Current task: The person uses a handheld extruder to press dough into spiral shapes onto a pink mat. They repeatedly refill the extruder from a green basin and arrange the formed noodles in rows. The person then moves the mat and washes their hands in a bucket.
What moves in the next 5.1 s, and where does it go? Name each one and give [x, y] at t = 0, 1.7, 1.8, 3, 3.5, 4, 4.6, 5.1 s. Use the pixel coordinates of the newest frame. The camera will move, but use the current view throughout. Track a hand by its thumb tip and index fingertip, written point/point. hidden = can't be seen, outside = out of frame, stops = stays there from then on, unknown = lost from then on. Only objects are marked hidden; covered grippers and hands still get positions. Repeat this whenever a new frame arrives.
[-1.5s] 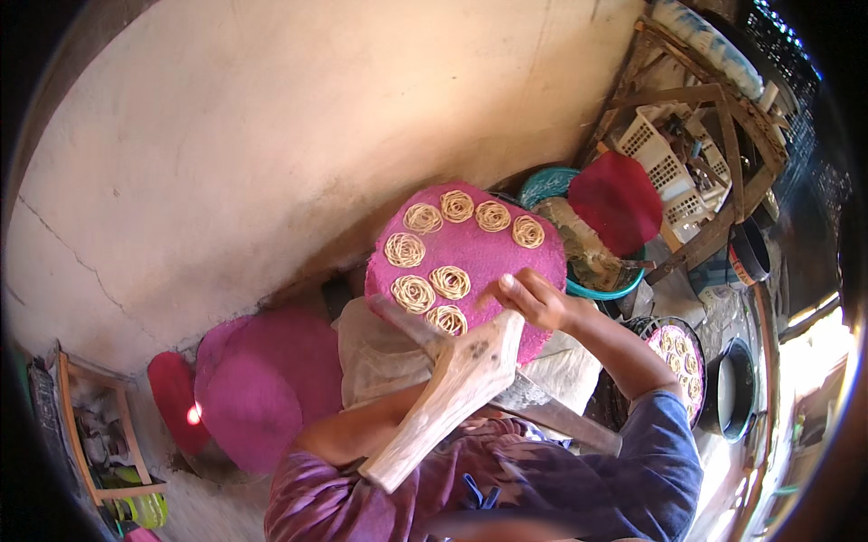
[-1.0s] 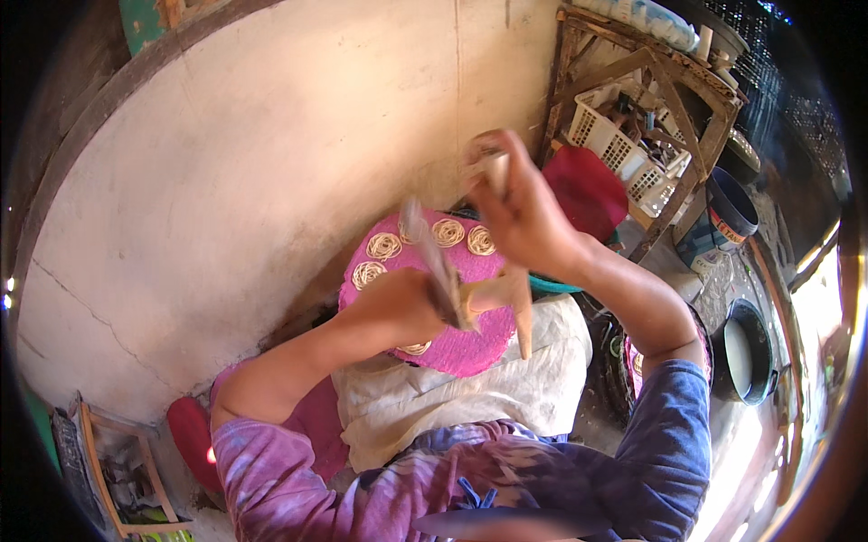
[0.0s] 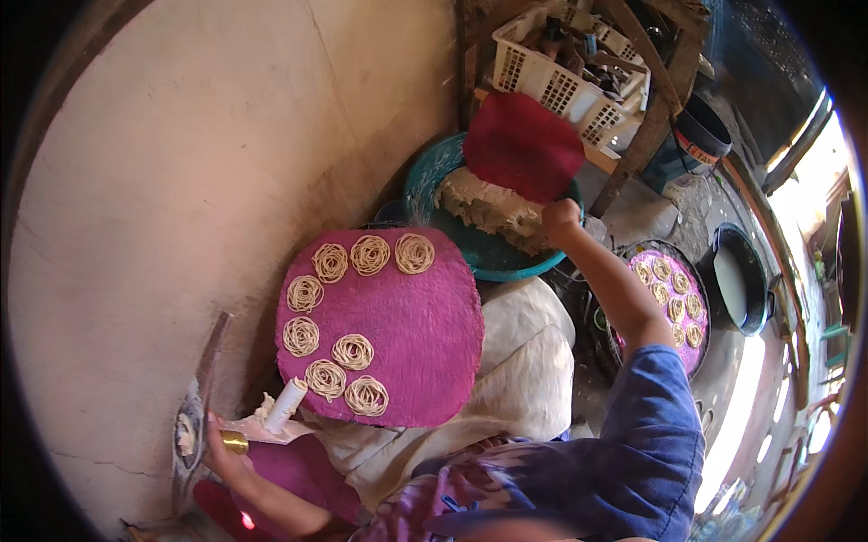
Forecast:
dark wooden extruder handle with brass barrel: [193, 434] [296, 346] [277, 347] [225, 363] [267, 289] [146, 403] [287, 373] [394, 442]
light wooden extruder plunger: [271, 420] [225, 428] [219, 434] [231, 458] [217, 402] [201, 387] [445, 417] [470, 433]
wooden-handled dough spatula: [536, 217] [377, 427] [379, 431] [314, 453] [364, 348] [538, 215] [556, 237] [556, 237]
left hand: [203, 417]/[204, 409] [312, 347]/[292, 336] [298, 348]/[277, 334] [264, 350]/[238, 336] [267, 292]/[249, 273] [153, 376]/[128, 364] [297, 367]/[291, 352] [431, 454]/[423, 425]
right hand: [555, 231]/[556, 223] [474, 386]/[413, 373] [488, 386]/[425, 371] [435, 372]/[370, 344] [415, 338]/[392, 306] [548, 216]/[552, 213] [487, 364]/[426, 404] [477, 480]/[452, 389]

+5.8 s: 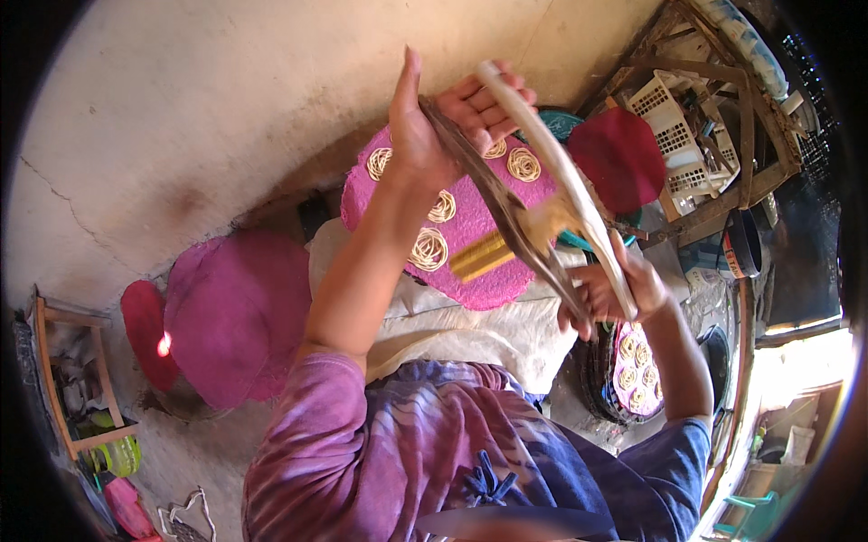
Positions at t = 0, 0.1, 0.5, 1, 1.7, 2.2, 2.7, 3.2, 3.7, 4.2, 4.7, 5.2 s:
dark wooden extruder handle with brass barrel: [518, 233] [508, 226] [501, 240] [525, 246] [501, 225] [497, 198] [548, 233] [555, 240] [534, 225] [501, 192] [505, 186] [503, 204]
light wooden extruder plunger: [570, 190] [544, 196] [530, 212] [547, 224] [515, 192] [532, 181] [572, 211] [577, 219] [554, 202] [525, 171] [518, 160] [519, 181]
left hand: [412, 61]/[487, 73] [415, 94]/[465, 98] [401, 118]/[432, 124] [417, 122]/[450, 133] [390, 122]/[398, 133] [390, 73]/[426, 89] [454, 108]/[485, 119] [480, 119]/[498, 135] [446, 115]/[460, 131] [413, 79]/[442, 92] [409, 84]/[428, 94] [423, 98]/[435, 115]
right hand: [616, 232]/[553, 287] [594, 222]/[553, 277] [582, 227]/[553, 272] [594, 244]/[569, 277] [537, 230]/[498, 246] [593, 200]/[552, 237] [612, 218]/[596, 268] [622, 237]/[599, 278] [564, 239]/[530, 244] [571, 189]/[551, 233] [555, 172]/[567, 223] [578, 182]/[549, 224]

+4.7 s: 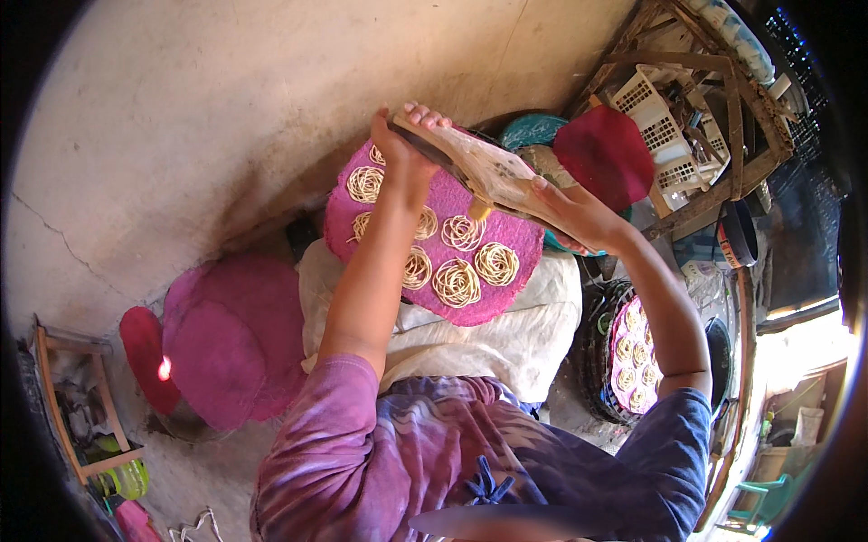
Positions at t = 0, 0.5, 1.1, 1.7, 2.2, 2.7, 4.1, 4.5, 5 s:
dark wooden extruder handle with brass barrel: [484, 199] [485, 217] [419, 260] [318, 327] [339, 358] [478, 376] [427, 32] [451, 194] [265, 192]
light wooden extruder plunger: [496, 172] [499, 193] [451, 187] [354, 367] [382, 353] [459, 341] [514, 171] [473, 334] [384, 289]
wooden-handled dough spatula: hidden hidden hidden hidden hidden hidden [585, 217] [615, 232] [470, 309]
left hand: [383, 101]/[401, 110] [398, 114]/[411, 131] [295, 108]/[310, 133] [199, 277]/[255, 345] [233, 279]/[299, 289] [464, 377]/[479, 345] [450, 38]/[442, 58] [459, 203]/[455, 216] [284, 170]/[296, 188]
right hand: [535, 182]/[551, 233] [560, 189]/[533, 234] [504, 233]/[480, 199] [534, 260]/[526, 264] [414, 373]/[408, 343] [483, 284]/[455, 271] [596, 224]/[599, 225] [637, 264]/[633, 262] [508, 344]/[497, 319]

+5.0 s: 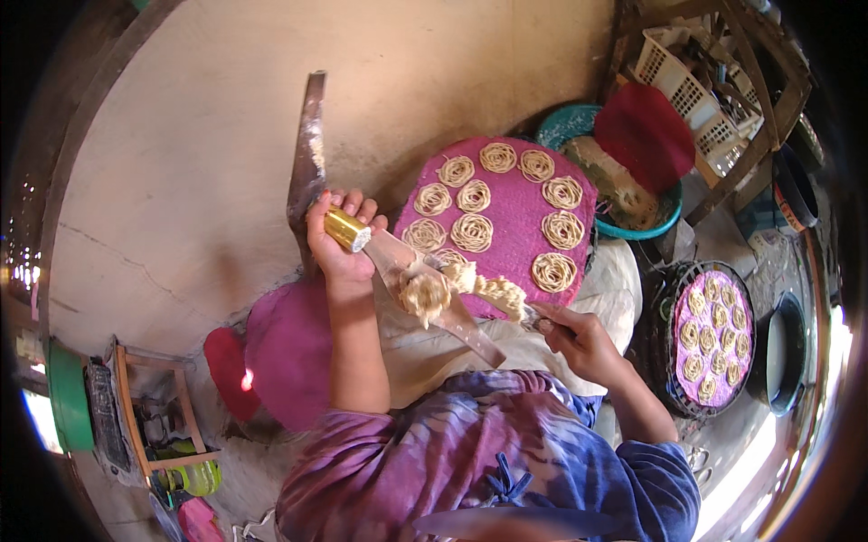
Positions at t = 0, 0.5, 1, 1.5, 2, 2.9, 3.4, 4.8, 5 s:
dark wooden extruder handle with brass barrel: [312, 214] [235, 269] [253, 226] [394, 202] [444, 178] [435, 168] [394, 164] [361, 148] [223, 209]
light wooden extruder plunger: [420, 285] [370, 235] [338, 227] [315, 208] [347, 187] [323, 218] [309, 262] [368, 214] [309, 239]
wooden-handled dough spatula: [505, 298] [453, 274] [574, 214] [617, 183] [630, 196] [560, 133] [532, 160] [606, 139] [651, 194]
left hand: [324, 195]/[336, 208] [240, 239]/[251, 245] [302, 188]/[287, 178] [391, 206]/[372, 161] [434, 172]/[428, 147] [442, 186]/[426, 149] [411, 173]/[397, 153] [365, 153]/[354, 133] [275, 200]/[269, 178]
right hand: [544, 330]/[533, 306] [501, 310]/[492, 284] [610, 259]/[599, 240] [627, 199]/[629, 199] [640, 209]/[640, 207] [633, 206]/[608, 156] [609, 202]/[581, 159] [627, 185]/[625, 181] [651, 198]/[657, 192]

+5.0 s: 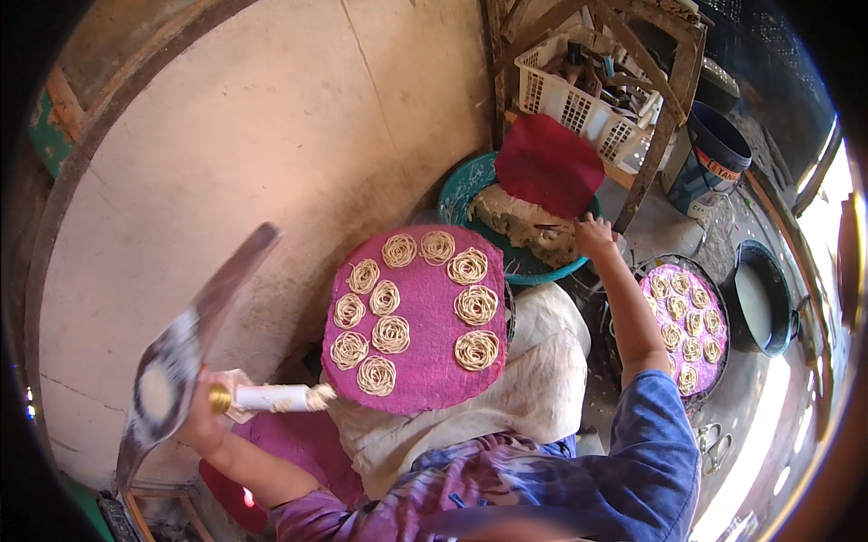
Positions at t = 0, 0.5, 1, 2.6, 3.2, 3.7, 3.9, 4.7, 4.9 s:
dark wooden extruder handle with brass barrel: [165, 386] [309, 347] [394, 390] [410, 253] [426, 267] [434, 257] [419, 263] [432, 301] [417, 293]
light wooden extruder plunger: [237, 396] [465, 381] [465, 359] [406, 213] [425, 227] [424, 220] [405, 221] [434, 261] [424, 259]
left hand: [202, 371]/[191, 353] [343, 338]/[337, 317] [420, 405]/[412, 376] [303, 196]/[319, 184] [321, 208]/[339, 196] [317, 220]/[326, 212] [285, 214]/[297, 207] [316, 234]/[338, 226] [306, 229]/[326, 223]
right hand: [566, 229]/[572, 219] [498, 343]/[445, 382] [473, 429]/[466, 324] [447, 221]/[467, 251] [469, 232]/[479, 265] [454, 255]/[436, 279] [454, 271]/[448, 262] [471, 258]/[488, 289] [461, 259]/[484, 297]

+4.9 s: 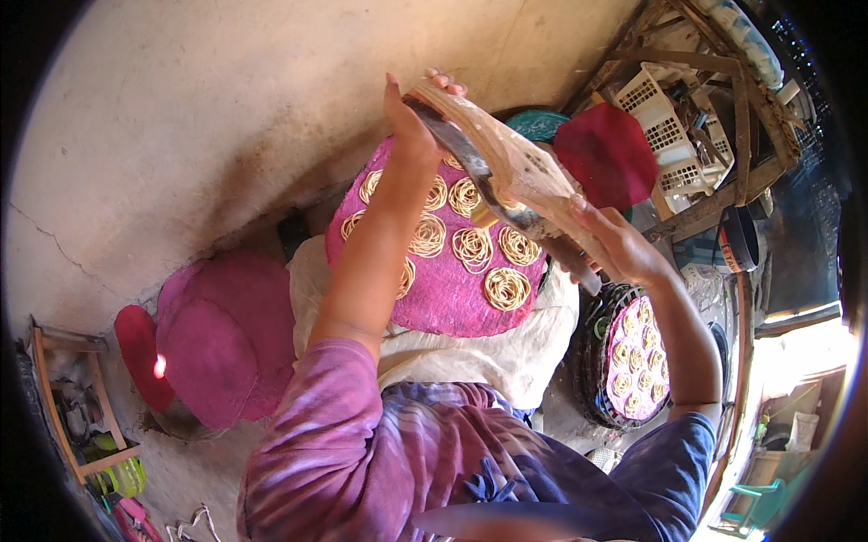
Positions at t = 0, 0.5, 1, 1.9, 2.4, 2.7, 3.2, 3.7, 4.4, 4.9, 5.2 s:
dark wooden extruder handle with brass barrel: [502, 206] [506, 241] [496, 224] [463, 268] [483, 283] [478, 273] [384, 271] [646, 283] [705, 323] [713, 325] [696, 306]
light wooden extruder plunger: [529, 176] [524, 207] [513, 180] [490, 239] [502, 252] [489, 235] [429, 256] [668, 241] [746, 311] [742, 329] [728, 316]
plain pink round mat: [210, 355] [210, 355] [210, 355] [210, 355] [210, 355] [210, 355] [210, 355] [210, 362] [289, 323] [503, 230] [459, 229]
left hand: [394, 77]/[428, 82] [405, 109]/[428, 119] [362, 89]/[388, 97] [339, 126]/[371, 137] [377, 149]/[386, 167] [362, 155]/[363, 173] [218, 104]/[258, 128] [257, 339]/[229, 336] [443, 128]/[462, 28] [384, 178]/[363, 123] [367, 220]/[349, 185]
right hand: [579, 199]/[562, 244] [578, 214]/[526, 237] [543, 216]/[503, 239] [546, 263]/[534, 308] [587, 248]/[519, 278] [521, 267]/[478, 276] [513, 286]/[481, 268] [644, 329]/[586, 320] [691, 372]/[660, 321] [693, 380]/[670, 332] [687, 369]/[657, 320]

